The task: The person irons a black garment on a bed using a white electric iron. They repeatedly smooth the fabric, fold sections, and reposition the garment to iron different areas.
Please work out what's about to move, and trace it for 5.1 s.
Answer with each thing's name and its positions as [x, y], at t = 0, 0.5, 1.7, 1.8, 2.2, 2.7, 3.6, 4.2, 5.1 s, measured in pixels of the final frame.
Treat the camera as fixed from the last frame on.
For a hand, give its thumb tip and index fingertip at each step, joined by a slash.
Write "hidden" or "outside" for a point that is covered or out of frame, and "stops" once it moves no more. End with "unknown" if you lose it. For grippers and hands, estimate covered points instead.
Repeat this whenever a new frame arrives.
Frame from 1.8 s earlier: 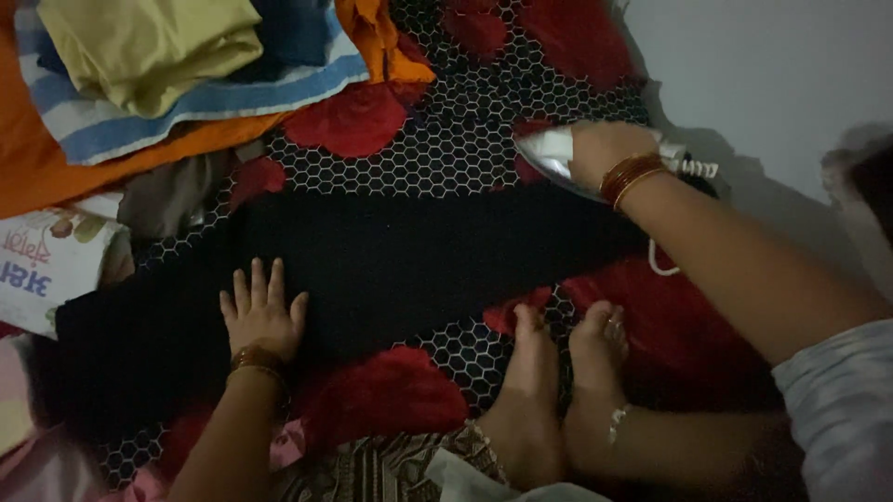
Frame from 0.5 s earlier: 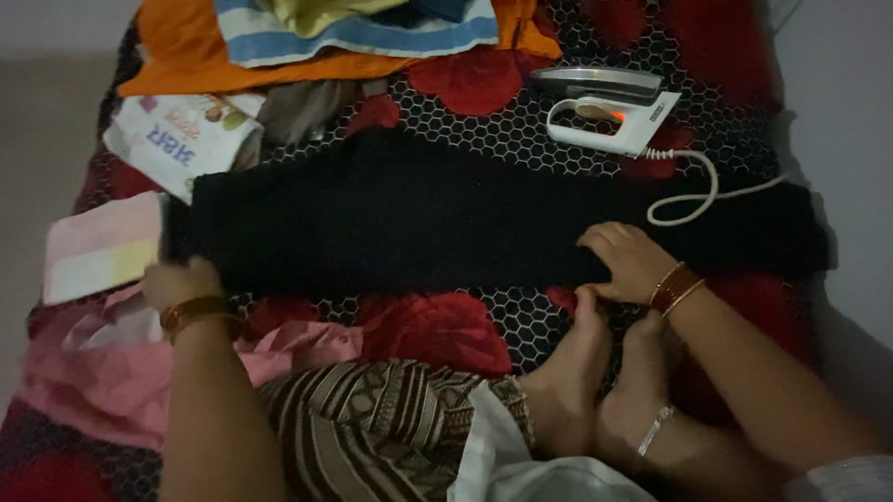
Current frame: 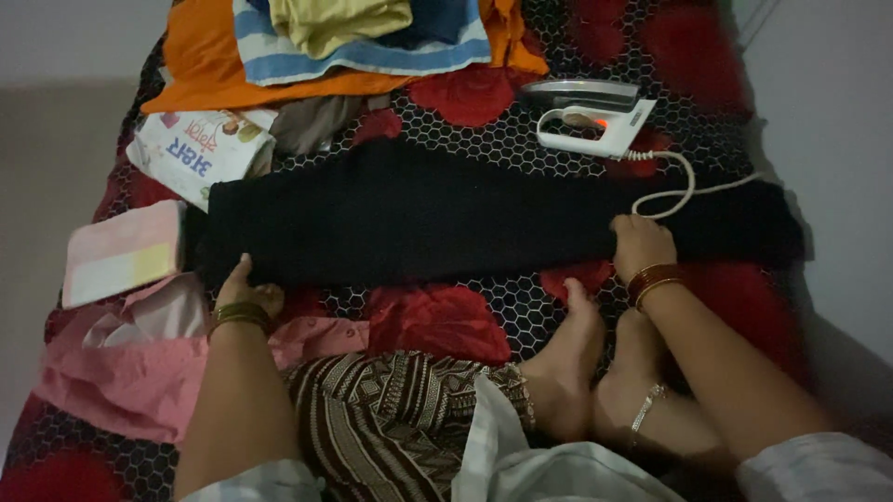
white electric iron: [590, 117] [590, 117] [590, 117] [590, 117] [590, 117] [590, 117] [561, 60] [443, 237] [413, 159]
black trousers: [474, 216] [445, 218] [482, 190] [480, 189] [477, 184] [481, 191] [459, 209] stops
left hand: [244, 254]/[256, 264] [148, 190]/[150, 196] [251, 216]/[236, 228] [236, 197]/[220, 211] [241, 178]/[235, 188] [254, 185]/[244, 203] [315, 180]/[290, 162] [328, 221]/[317, 221] [338, 206]/[309, 183]
right hand: [624, 239]/[615, 227] [714, 197]/[711, 178] [512, 257]/[489, 228] [512, 248]/[492, 233] [450, 283]/[454, 266] [415, 295]/[426, 294] [543, 87]/[547, 73] [413, 258]/[430, 239] [381, 140]/[415, 152]

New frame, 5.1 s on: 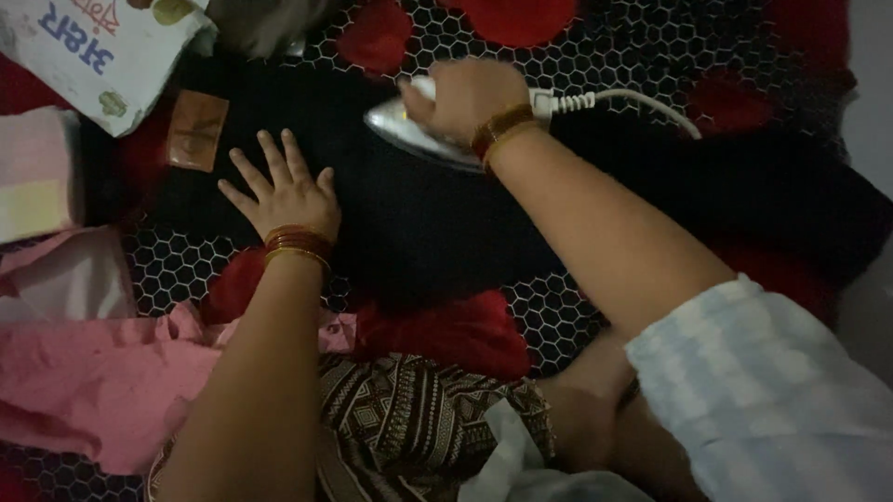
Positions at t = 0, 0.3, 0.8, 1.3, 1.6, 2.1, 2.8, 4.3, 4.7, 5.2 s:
white electric iron: [453, 125] [451, 127] [527, 272] [628, 158] [632, 149] [618, 237] [345, 64] [220, 160] [301, 205] [383, 240]
left hand: [327, 169]/[285, 130] [325, 173]/[285, 132] [374, 179]/[348, 124] [466, 205]/[457, 158] [463, 209]/[450, 161] [460, 214]/[448, 168] [510, 260]/[503, 214] [219, 200]/[210, 200] [158, 182]/[131, 191] [286, 148]/[243, 109]
right hand: [408, 88]/[450, 111] [400, 86]/[442, 106] [478, 275]/[503, 260] [581, 117]/[610, 140] [587, 102]/[617, 134] [561, 194]/[585, 210] [298, 30]/[350, 71] [186, 150]/[251, 160] [270, 190]/[326, 192] [348, 197]/[395, 212]

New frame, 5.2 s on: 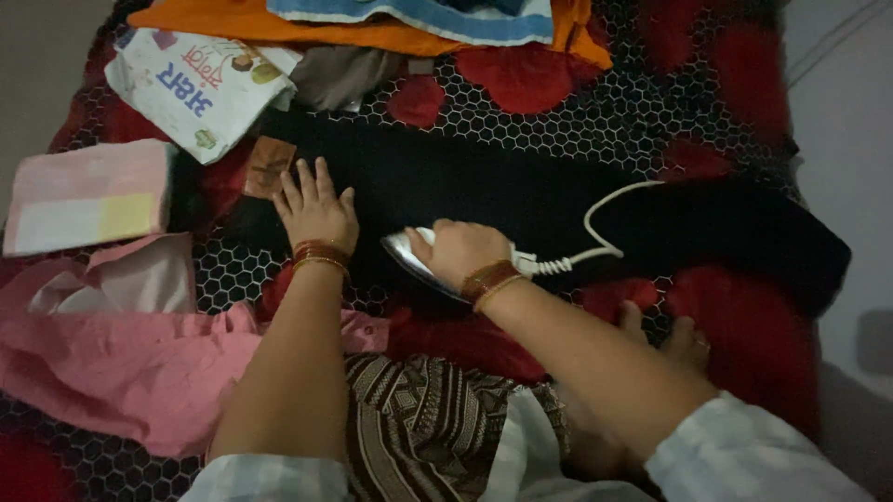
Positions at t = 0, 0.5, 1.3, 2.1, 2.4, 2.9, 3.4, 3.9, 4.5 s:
white electric iron: [453, 262] [427, 196] [577, 264] [727, 196] [805, 155] [700, 187] [728, 177] [563, 243] [483, 187]
black trousers: [523, 216] [523, 216] [523, 216] [523, 216] [507, 230] [487, 228] [374, 251] [365, 246] [365, 246]
left hand: [348, 191]/[317, 158] [342, 193]/[320, 166] [486, 225]/[478, 185] [454, 230]/[446, 194] [292, 222]/[261, 232] [320, 240]/[305, 216] [178, 212]/[165, 206] [271, 172]/[238, 142] [360, 182]/[366, 167]
right hand: [410, 231]/[443, 247] [388, 166]/[421, 186] [554, 243]/[569, 253] [726, 135]/[735, 168] [777, 119]/[808, 129] [666, 174]/[696, 170] [707, 150]/[739, 159] [537, 254]/[550, 229] [442, 182]/[470, 170]

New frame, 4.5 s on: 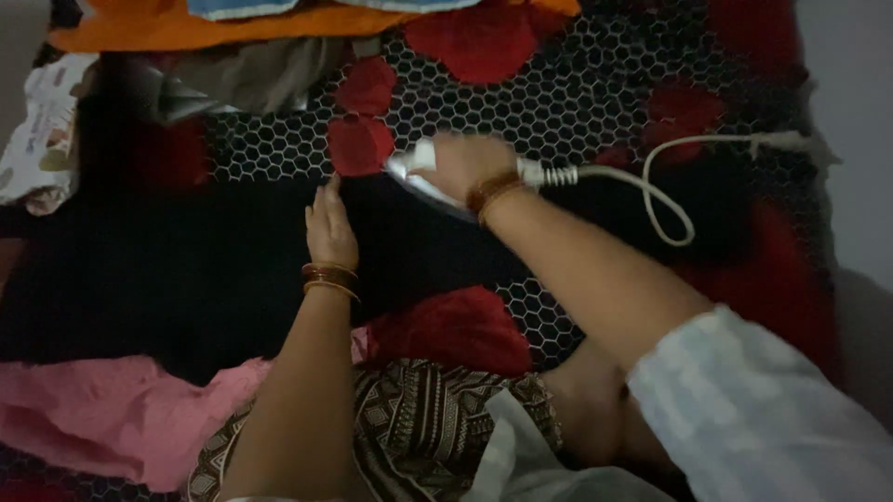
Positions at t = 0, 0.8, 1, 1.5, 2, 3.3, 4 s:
white electric iron: [458, 176] [542, 246] [624, 204] [739, 185] [685, 210] [768, 166] [556, 228]
left hand: [331, 193]/[338, 174] [436, 220]/[422, 184] [456, 231]/[440, 190] [472, 230]/[454, 185] [505, 245]/[496, 200] [506, 248]/[497, 202] [475, 220]/[452, 177]
right hand: [411, 179]/[442, 159] [503, 253]/[529, 233] [592, 198]/[622, 186] [700, 196]/[722, 172] [648, 217]/[682, 197] [725, 136]/[773, 143] [516, 231]/[543, 214]

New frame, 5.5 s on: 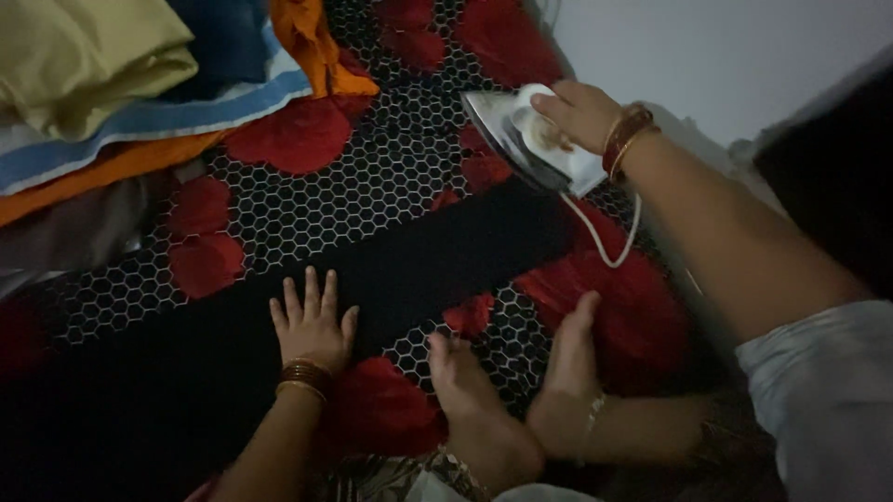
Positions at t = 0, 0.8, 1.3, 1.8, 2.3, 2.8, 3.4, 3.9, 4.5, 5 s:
white electric iron: [537, 137] [446, 103] [446, 103] [446, 103] [446, 103] [446, 103] [446, 103] [446, 103] [446, 103] [437, 89]
black trousers: [237, 356] [237, 356] [232, 361] [242, 356] [229, 393] [144, 391] [135, 411] stops
left hand: [353, 309]/[329, 271] [349, 310]/[323, 270] [354, 302]/[326, 267] [397, 332]/[386, 276] [376, 319]/[356, 280] [219, 339]/[263, 341] [237, 333]/[194, 320] [246, 336]/[204, 312] [299, 323]/[263, 289] [299, 322]/[261, 290]
right hand: [531, 103]/[546, 112] [473, 162]/[471, 145] [540, 217]/[555, 215] [557, 165]/[558, 151] [517, 152]/[541, 126] [236, 412]/[239, 371] [364, 281]/[381, 226] [379, 271]/[394, 228] [430, 163]/[422, 152] [421, 136]/[429, 114]

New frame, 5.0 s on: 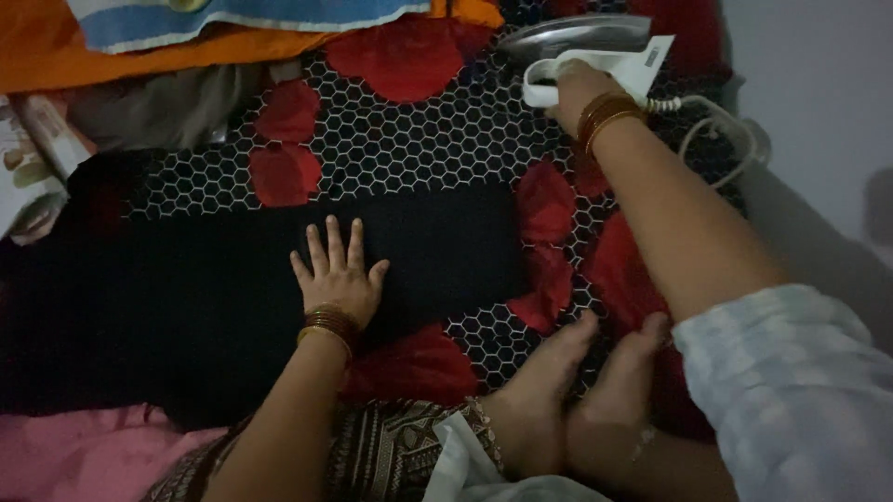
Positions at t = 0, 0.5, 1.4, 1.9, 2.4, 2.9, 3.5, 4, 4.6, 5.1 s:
white electric iron: [589, 63] [471, 244] [466, 246] [380, 250] [377, 262] [362, 249] [418, 231] [525, 197] [603, 180] [611, 132]
left hand: [385, 261]/[356, 220] [380, 263]/[350, 220] [343, 260]/[302, 263] [325, 264]/[313, 268] [280, 253]/[272, 250] [261, 195]/[252, 187] [356, 231]/[332, 195] [421, 261]/[389, 219] stops
right hand: [552, 108]/[566, 87] [459, 227]/[468, 207] [449, 218]/[462, 212] [371, 234]/[382, 223] [363, 246]/[375, 228] [353, 233]/[366, 221] [414, 217]/[426, 205] [519, 180]/[533, 172] [582, 173]/[591, 159] [556, 144]/[568, 131]

